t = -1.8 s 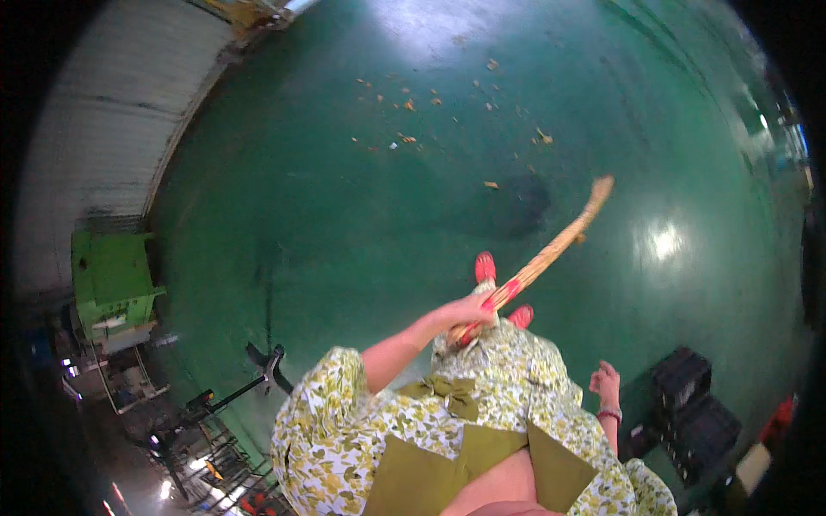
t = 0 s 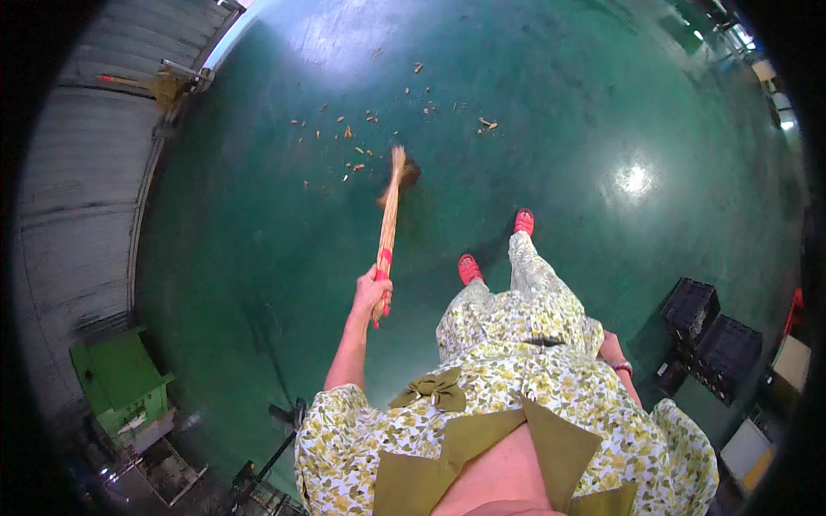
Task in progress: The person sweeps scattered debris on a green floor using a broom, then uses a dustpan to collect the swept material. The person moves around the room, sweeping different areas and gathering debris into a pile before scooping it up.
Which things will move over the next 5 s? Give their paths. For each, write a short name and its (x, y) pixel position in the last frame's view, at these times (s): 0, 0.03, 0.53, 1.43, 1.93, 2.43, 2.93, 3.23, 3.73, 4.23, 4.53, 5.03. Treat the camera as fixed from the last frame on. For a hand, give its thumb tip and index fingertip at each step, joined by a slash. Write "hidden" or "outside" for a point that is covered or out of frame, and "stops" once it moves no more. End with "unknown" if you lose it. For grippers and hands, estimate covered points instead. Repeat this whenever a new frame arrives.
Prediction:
straw broom with red-banded handle: (390, 219) (393, 214) (580, 200) (478, 130) (624, 138) (483, 74) (400, 66) (502, 28) (505, 11) (394, 11) outside outside
left hand: (393, 292)/(390, 273) (393, 289)/(389, 267) (550, 240)/(554, 230) (484, 198)/(471, 181) (615, 164)/(614, 161) (475, 105)/(474, 103) (419, 106)/(406, 101) (495, 66)/(495, 62) (513, 26)/(510, 26) (421, 23)/(418, 25) outside outside
right hand: (599, 337)/(595, 329) (598, 335)/(594, 329) (624, 277)/(619, 267) (644, 272)/(639, 264) (623, 258)/(620, 250) (626, 253)/(621, 248) (611, 162)/(605, 159) (607, 147)/(600, 143) (624, 67)/(619, 69) (597, 41)/(592, 44) (576, 30)/(571, 33) (563, 3)/(562, 8)

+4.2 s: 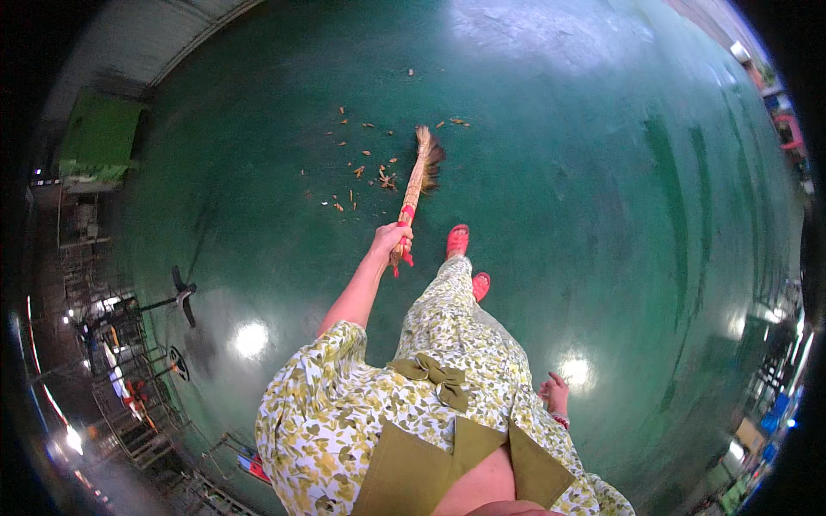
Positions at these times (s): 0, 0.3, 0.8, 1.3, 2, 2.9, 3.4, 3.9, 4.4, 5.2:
straw broom with red-banded handle: (414, 186) (459, 176) (593, 196) (443, 109) (462, 71) (444, 29) (409, 3) outside (405, 1) outside
left hand: (411, 235)/(410, 230) (425, 248)/(431, 232) (586, 217)/(579, 213) (423, 145)/(425, 142) (436, 128)/(434, 114) (450, 55)/(449, 57) (419, 22)/(418, 28) outside (421, 9)/(424, 14) outside
right hand: (549, 382)/(550, 372) (552, 356)/(553, 346) (561, 349)/(563, 341) (570, 307)/(569, 298) (591, 231)/(587, 231) (637, 177)/(633, 175) (576, 43)/(570, 42) (598, 43)/(595, 46) outside/(572, 1) outside

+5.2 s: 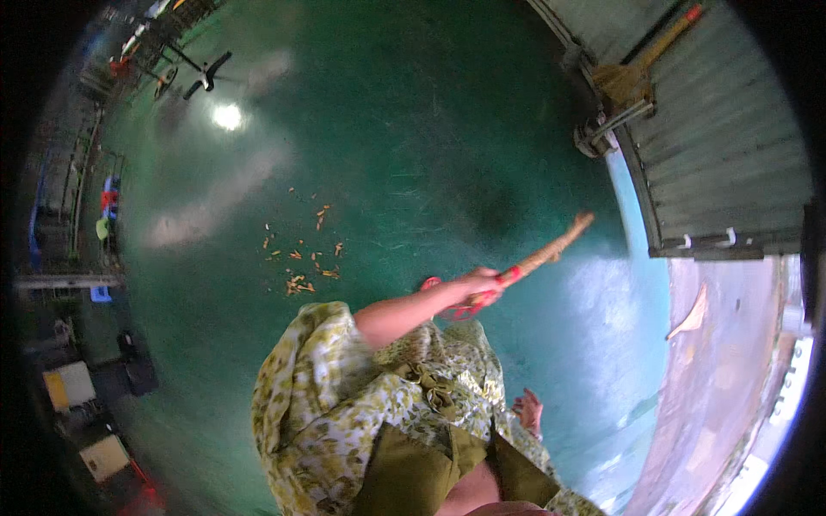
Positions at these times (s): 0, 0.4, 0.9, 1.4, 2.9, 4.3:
straw broom with red-banded handle: (536, 261) (539, 197) (411, 194) (510, 88) (382, 113) (369, 10)
left hand: (502, 292)/(506, 287) (532, 216)/(527, 218) (421, 233)/(420, 234) (503, 135)/(500, 135) (423, 149)/(417, 151) (372, 26)/(370, 29)
right hand: (525, 397)/(524, 390) (559, 401)/(554, 400) (603, 290)/(599, 284) (577, 277)/(572, 273) (577, 132)/(570, 133) (546, 82)/(542, 86)

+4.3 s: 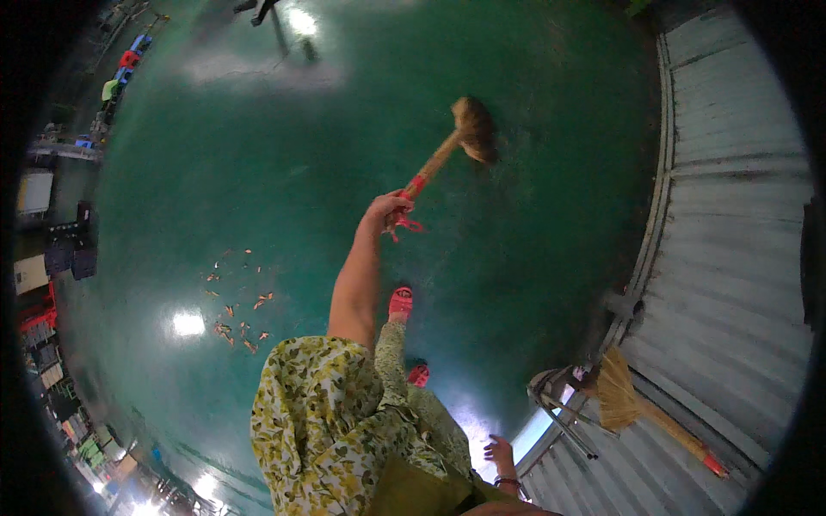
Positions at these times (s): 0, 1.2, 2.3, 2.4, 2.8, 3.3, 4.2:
straw broom with red-banded handle: (439, 157) (537, 148) (402, 91) (384, 88) (518, 36) (656, 111) (416, 75)
left hand: (411, 207)/(412, 196) (490, 228)/(488, 211) (387, 130)/(390, 135) (379, 111)/(383, 115) (505, 82)/(501, 80) (579, 73)/(571, 61) (477, 319)/(468, 316)
right hand: (492, 444)/(492, 434) (563, 290)/(558, 281) (585, 249)/(584, 241) (594, 226)/(595, 216) (591, 106)/(572, 111) (653, 114)/(649, 117) (469, 127)/(472, 124)

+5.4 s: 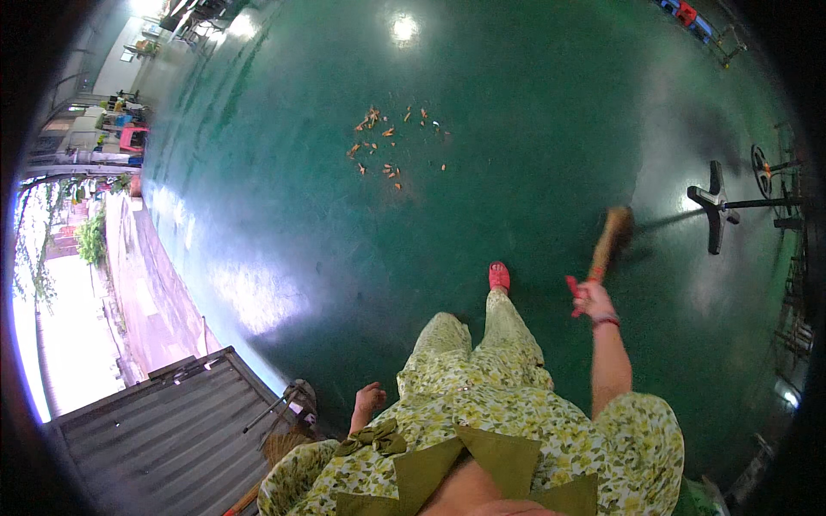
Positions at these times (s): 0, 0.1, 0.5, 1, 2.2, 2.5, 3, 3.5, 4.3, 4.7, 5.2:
straw broom with red-banded handle: (600, 261) (564, 231) (423, 180) (553, 141) (423, 96) (421, 87) (367, 165) (384, 167) (401, 123) (420, 123) (348, 179)
left hand: (378, 390)/(380, 382) (383, 396)/(386, 391) (376, 373)/(379, 365) (351, 299)/(354, 292) (387, 304)/(386, 298) (398, 301)/(395, 294) (423, 305)/(420, 301) (482, 339)/(477, 337) (457, 314)/(452, 311) (436, 333)/(432, 328) (435, 339)/(431, 332)
right hand: (579, 288)/(583, 291) (539, 275)/(544, 278) (436, 227)/(442, 231) (563, 210)/(569, 213) (471, 130)/(471, 127) (465, 114)/(465, 111) (438, 133)/(434, 138) (432, 134)/(427, 137) (469, 77)/(451, 79) (485, 110)/(465, 105) (408, 154)/(391, 162)

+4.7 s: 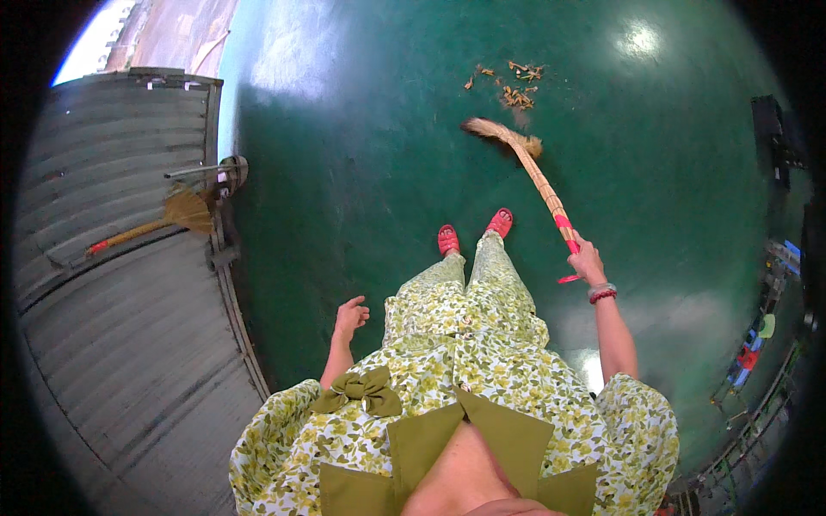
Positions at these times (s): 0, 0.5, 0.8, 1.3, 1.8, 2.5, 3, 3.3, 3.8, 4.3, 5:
straw broom with red-banded handle: (542, 187) (439, 172) (372, 146) (464, 90) (492, 110) (575, 174) (646, 162) (603, 112) (581, 115) outside outside
left hand: (362, 310)/(364, 297) (357, 311)/(360, 299) (325, 294)/(328, 282) (294, 232)/(299, 223) (313, 201)/(320, 193) (330, 180)/(339, 175) (304, 165)/(311, 161) (308, 160)/(316, 154) (336, 161)/(345, 155) (330, 133)/(339, 130) (284, 107)/(291, 106)
right hand: (577, 259)/(577, 230) (494, 232)/(480, 207) (395, 176)/(399, 174) (472, 136)/(475, 133) (516, 179)/(524, 168) (538, 276)/(564, 268) (618, 172)/(623, 174) (580, 165)/(595, 157) (573, 209)/(590, 184) (551, 37)/(558, 29) outside

